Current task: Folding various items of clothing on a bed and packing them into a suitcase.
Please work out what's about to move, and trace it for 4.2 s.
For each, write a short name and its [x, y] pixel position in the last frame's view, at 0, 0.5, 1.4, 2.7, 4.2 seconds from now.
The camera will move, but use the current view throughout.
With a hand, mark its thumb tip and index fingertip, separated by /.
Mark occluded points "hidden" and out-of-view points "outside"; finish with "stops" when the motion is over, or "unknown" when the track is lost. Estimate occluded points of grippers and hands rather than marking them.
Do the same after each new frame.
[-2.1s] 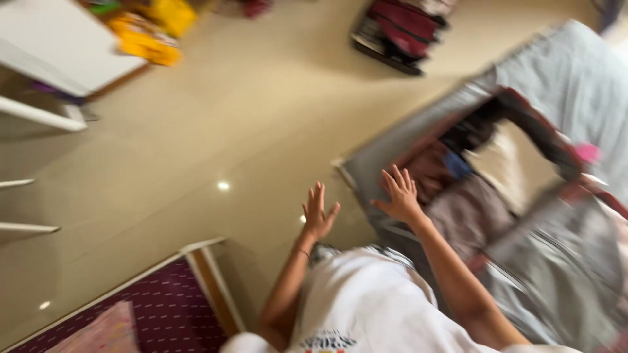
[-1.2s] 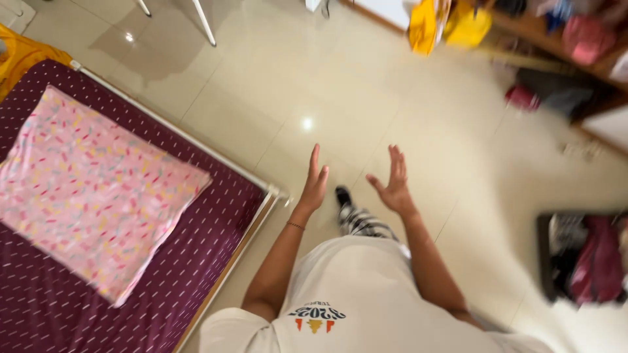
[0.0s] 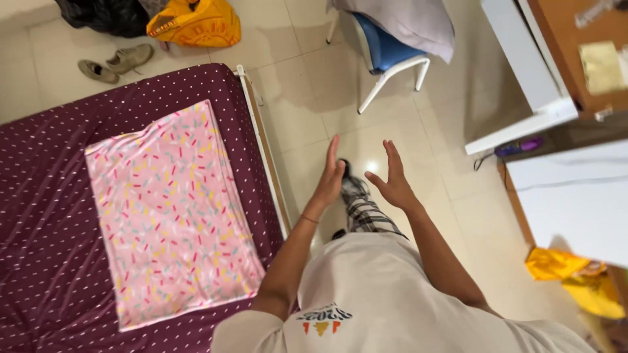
left hand: [339, 163]/[334, 137] [287, 46]/[278, 41] outside outside outside
right hand: [366, 173]/[387, 141] [330, 42]/[341, 8] outside outside outside

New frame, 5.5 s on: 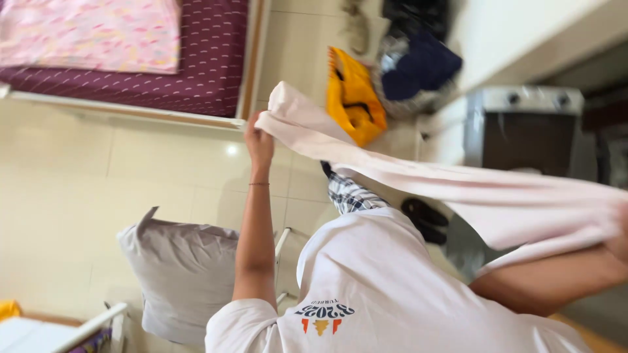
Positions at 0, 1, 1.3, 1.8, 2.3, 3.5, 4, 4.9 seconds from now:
pale pink trousers: [432, 186] [93, 105] [34, 105] outside outside outside outside outside
left hand: [270, 124]/[270, 114] [108, 112]/[84, 101] [63, 126]/[46, 116] outside outside outside outside outside

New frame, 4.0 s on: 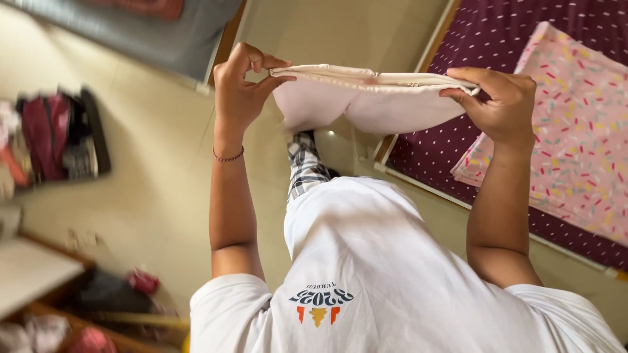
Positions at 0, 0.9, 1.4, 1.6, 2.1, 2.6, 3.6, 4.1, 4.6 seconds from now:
pale pink trousers: [368, 98] outside outside outside outside [586, 32] outside outside [535, 25]
left hand: [291, 70]/[259, 68] outside outside outside outside [575, 2]/[577, 1] outside outside outside
right hand: [444, 91]/[457, 75] outside outside outside outside [527, 107]/[521, 112] unknown

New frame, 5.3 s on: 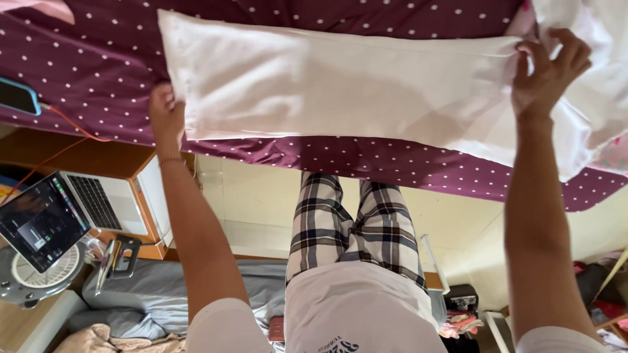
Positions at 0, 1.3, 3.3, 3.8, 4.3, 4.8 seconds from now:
pale pink trousers: [383, 86] [381, 90] [458, 89] [477, 77] [374, 58] [373, 95]
left hand: [187, 100]/[175, 86] [212, 64]/[186, 42] unknown
right hand: [524, 62]/[524, 52] [338, 98]/[359, 64] outside outside [596, 176]/[597, 180] [559, 170]/[556, 172]

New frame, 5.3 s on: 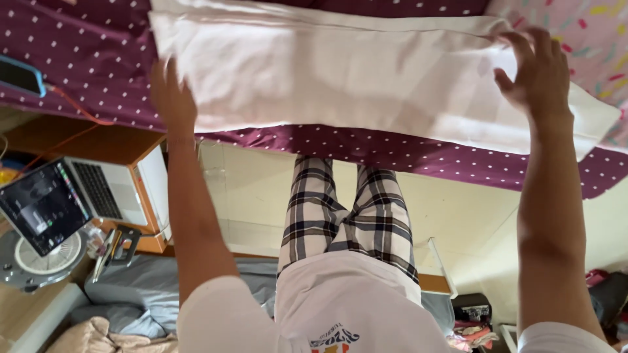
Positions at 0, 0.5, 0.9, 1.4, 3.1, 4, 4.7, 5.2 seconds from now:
pale pink trousers: [368, 76] [351, 74] [346, 64] [358, 78] [334, 82] [334, 82] [342, 80] [416, 95]
left hand: [183, 82]/[171, 59] [162, 26]/[155, 12] outside [183, 76]/[167, 76] [251, 48]/[235, 25] [218, 72]/[198, 47] [195, 77]/[170, 69] [339, 89]/[335, 100]
right hand: [502, 74]/[511, 51] [502, 44]/[502, 41] [510, 32]/[511, 29] [446, 116]/[461, 96] [324, 57]/[343, 35] [322, 76]/[349, 48] [311, 63]/[340, 32] [362, 94]/[375, 71]

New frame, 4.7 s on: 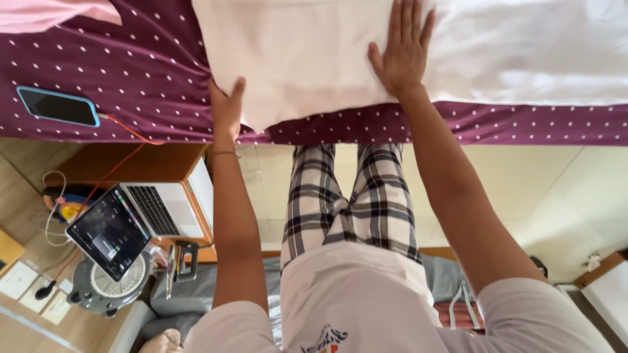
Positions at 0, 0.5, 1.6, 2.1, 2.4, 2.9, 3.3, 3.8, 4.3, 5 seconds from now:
pale pink trousers: [402, 54] [487, 56] [514, 66] [514, 73] [517, 76] [510, 67] [510, 67] [498, 58] [502, 69] [571, 71]
left hand: [246, 79]/[216, 76] [406, 65]/[397, 77] unknown
right hand: [371, 41]/[401, 0] [432, 65]/[443, 37] [476, 86]/[473, 84] [485, 100]/[484, 96] [493, 103]/[503, 95] [450, 60]/[478, 23] [452, 61]/[485, 27] [423, 75]/[459, 44] [369, 100]/[374, 81] outside

